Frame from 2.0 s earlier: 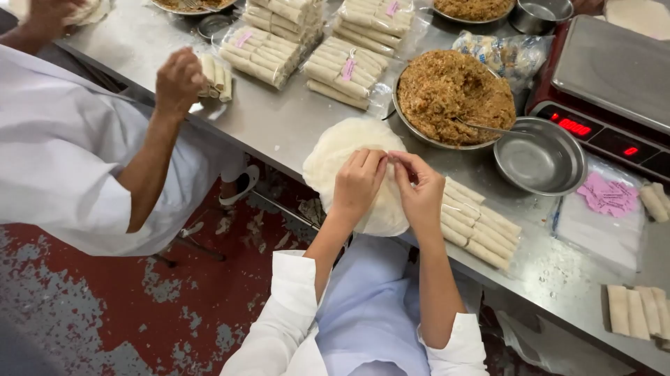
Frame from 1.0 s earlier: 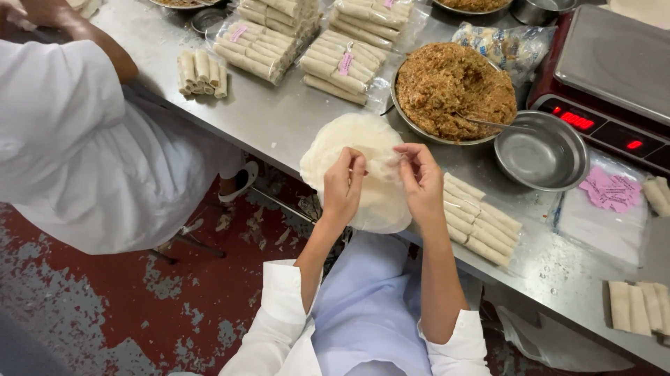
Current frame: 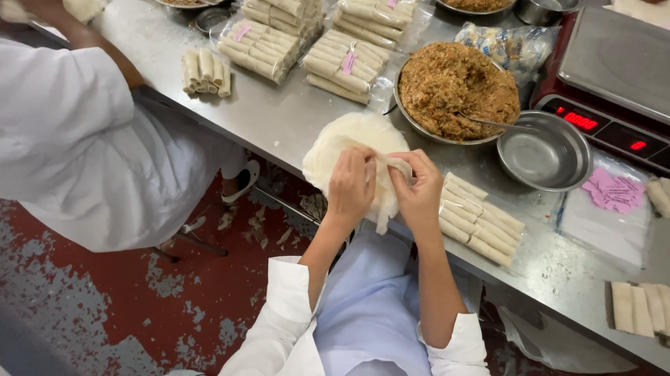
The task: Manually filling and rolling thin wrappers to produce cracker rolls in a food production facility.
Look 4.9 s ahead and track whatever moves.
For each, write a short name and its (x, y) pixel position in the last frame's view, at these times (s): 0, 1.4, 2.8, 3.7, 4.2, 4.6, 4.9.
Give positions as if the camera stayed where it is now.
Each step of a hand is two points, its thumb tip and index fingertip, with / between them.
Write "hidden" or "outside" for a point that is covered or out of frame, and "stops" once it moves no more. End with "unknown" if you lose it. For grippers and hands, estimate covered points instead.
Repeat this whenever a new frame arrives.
left hand: (373, 160)/(374, 157) (376, 158)/(379, 160) (369, 158)/(372, 158) (395, 172)/(378, 174) (371, 162)/(373, 170) (329, 152)/(354, 151) (388, 178)/(382, 173)
right hand: (388, 164)/(385, 159) (401, 170)/(399, 153) (411, 164)/(403, 175) (422, 163)/(414, 157) (386, 165)/(393, 152) (406, 164)/(402, 163) (381, 184)/(395, 170)

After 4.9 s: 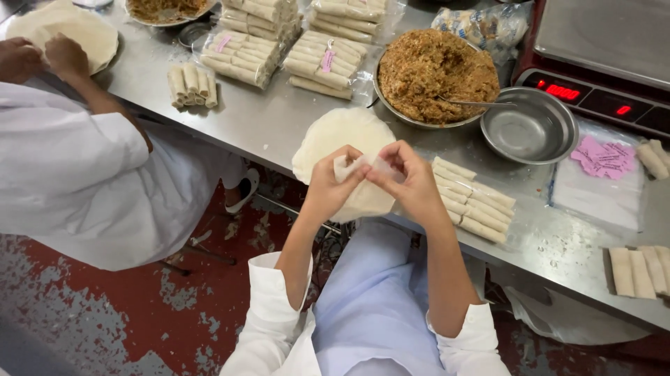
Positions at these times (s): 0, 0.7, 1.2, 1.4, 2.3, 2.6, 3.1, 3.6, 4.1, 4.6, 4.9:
thin round wrapper: (366, 186) (386, 201) (407, 184) (413, 177) (335, 177) (345, 167) (327, 166) (377, 200) (496, 212) (517, 201) (361, 156)
clear plastic bag of rolls: (472, 201) (472, 201) (472, 201) (472, 201) (472, 201) (472, 201) (469, 205) (634, 294) outside outside outside
left hand: (373, 168)/(368, 164) (374, 178)/(369, 178) (338, 138)/(342, 149) (332, 136)/(335, 145) (314, 142)/(320, 138) (326, 144)/(325, 141) (325, 150)/(321, 136) (380, 180)/(379, 159) (495, 196)/(498, 177) (507, 183)/(514, 156) (346, 140)/(345, 122)
right hand: (367, 175)/(379, 159) (387, 169)/(389, 173) (457, 150)/(453, 156) (476, 153)/(472, 158) (372, 126)/(365, 121) (375, 146)/(376, 130) (542, 213)/(533, 217) outside outside (590, 227)/(622, 203) (457, 189)/(464, 164)

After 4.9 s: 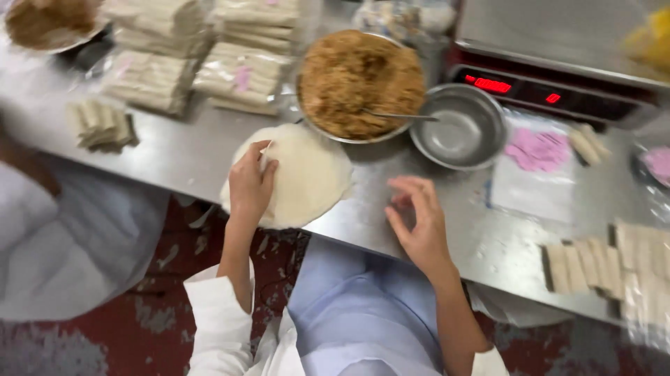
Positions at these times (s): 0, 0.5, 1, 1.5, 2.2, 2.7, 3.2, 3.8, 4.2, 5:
thin round wrapper: (293, 178) (285, 174) (284, 175) (281, 172) (278, 172) (305, 215) (393, 224) (400, 225) (398, 226) (408, 199)
left hand: (274, 163)/(269, 144) (278, 152)/(264, 136) (316, 181)/(341, 165) (241, 166)/(246, 155) (252, 198)/(248, 174) (265, 196)/(268, 198) (388, 187)/(396, 177) (385, 185)/(391, 174) (401, 198)/(405, 193) (371, 219)/(378, 218)
right hand: (388, 209)/(391, 183) (346, 190)/(336, 176) (296, 243)/(299, 250) (282, 251)/(282, 237) (258, 199)/(264, 195) (360, 191)/(352, 187) (423, 223)/(429, 209) (294, 285)/(298, 284) (407, 216)/(414, 186) (428, 246)/(421, 242)

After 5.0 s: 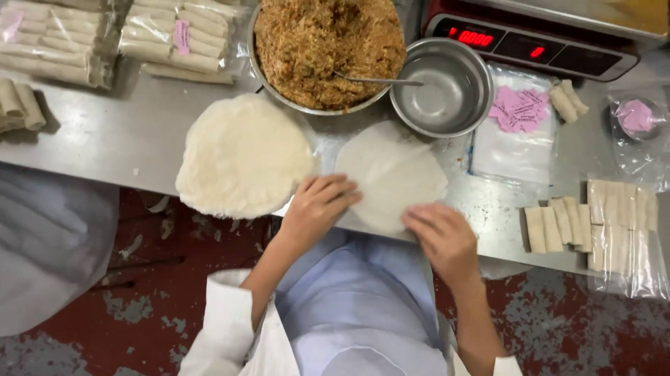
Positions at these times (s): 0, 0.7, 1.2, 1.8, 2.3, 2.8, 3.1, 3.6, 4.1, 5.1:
thin round wrapper: (390, 175) (391, 183) (381, 182) (394, 189) (391, 185) (392, 185) (392, 186) (386, 183) stops
metal fork: (382, 80) (382, 80) (382, 80) (363, 69) (383, 31) (378, 45) (403, 28) (413, 202) (418, 203) (417, 105)
left hand: (352, 201)/(359, 199) (355, 189)/(353, 170) (358, 171)/(360, 148) (359, 176)/(362, 155) (359, 177)/(362, 157) (360, 177)/(363, 157) (360, 177)/(363, 157) (372, 245)/(365, 225) (368, 228)/(368, 224) (367, 230)/(366, 224)
right hand: (413, 224)/(406, 220) (410, 121)/(421, 105) (370, 167)/(378, 132) (380, 64)/(390, 67) (393, 23)/(391, 25) (378, 46)/(399, 46) (410, 28)/(433, 36) (435, 210)/(428, 207) (441, 213)/(436, 201) (449, 113)/(451, 110)

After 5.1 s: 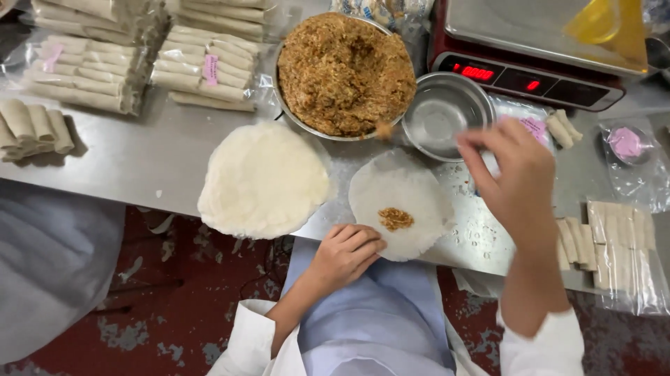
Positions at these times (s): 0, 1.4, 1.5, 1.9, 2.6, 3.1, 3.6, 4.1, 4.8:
thin round wrapper: (400, 205) (400, 204) (403, 202) (412, 207) (400, 206) (401, 206) (399, 204) (403, 202) (399, 189)
metal fork: (429, 136) (446, 205) (438, 162) (371, 103) (426, 215) (447, 217) (429, 217) (420, 119) (394, 113)
left hand: (382, 252)/(380, 246) (381, 247)/(380, 249) (385, 239)/(382, 239) (401, 189)/(393, 194) (373, 243)/(378, 251) (382, 247)/(377, 251) (382, 249)/(374, 252) (388, 242)/(383, 244) (394, 215)/(391, 209)
right hand: (459, 143)/(461, 140) (469, 213)/(465, 204) (461, 172)/(454, 168) (394, 101)/(386, 102) (457, 222)/(447, 217) (480, 226)/(471, 220) (469, 232)/(457, 230) (450, 134)/(438, 124) (400, 223)/(400, 212)

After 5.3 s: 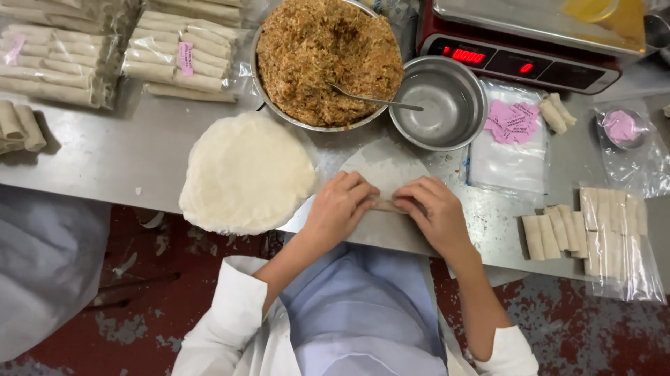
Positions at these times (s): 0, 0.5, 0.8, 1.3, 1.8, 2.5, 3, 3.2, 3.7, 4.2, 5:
thin round wrapper: (385, 183) (386, 184) (386, 187) (390, 181) (388, 179) (387, 177) (389, 174) (388, 176) (388, 169) (389, 154) (382, 167)
left hand: (377, 203)/(374, 195) (355, 213)/(362, 195) (347, 196)/(340, 200) (385, 208)/(384, 194) (381, 205)/(385, 193) (381, 186)/(374, 187) (382, 193)/(375, 184) (382, 179)/(375, 178) (376, 172)/(376, 168) (379, 158)/(383, 152) (378, 176)/(377, 169)
right hand: (393, 201)/(393, 196) (396, 223)/(405, 193) (431, 210)/(428, 198) (400, 200)/(407, 188) (388, 209)/(390, 193) (396, 188)/(398, 187) (390, 189)/(391, 180) (397, 180)/(396, 178) (396, 173)/(396, 167) (396, 160)/(393, 150) (387, 171)/(385, 173)

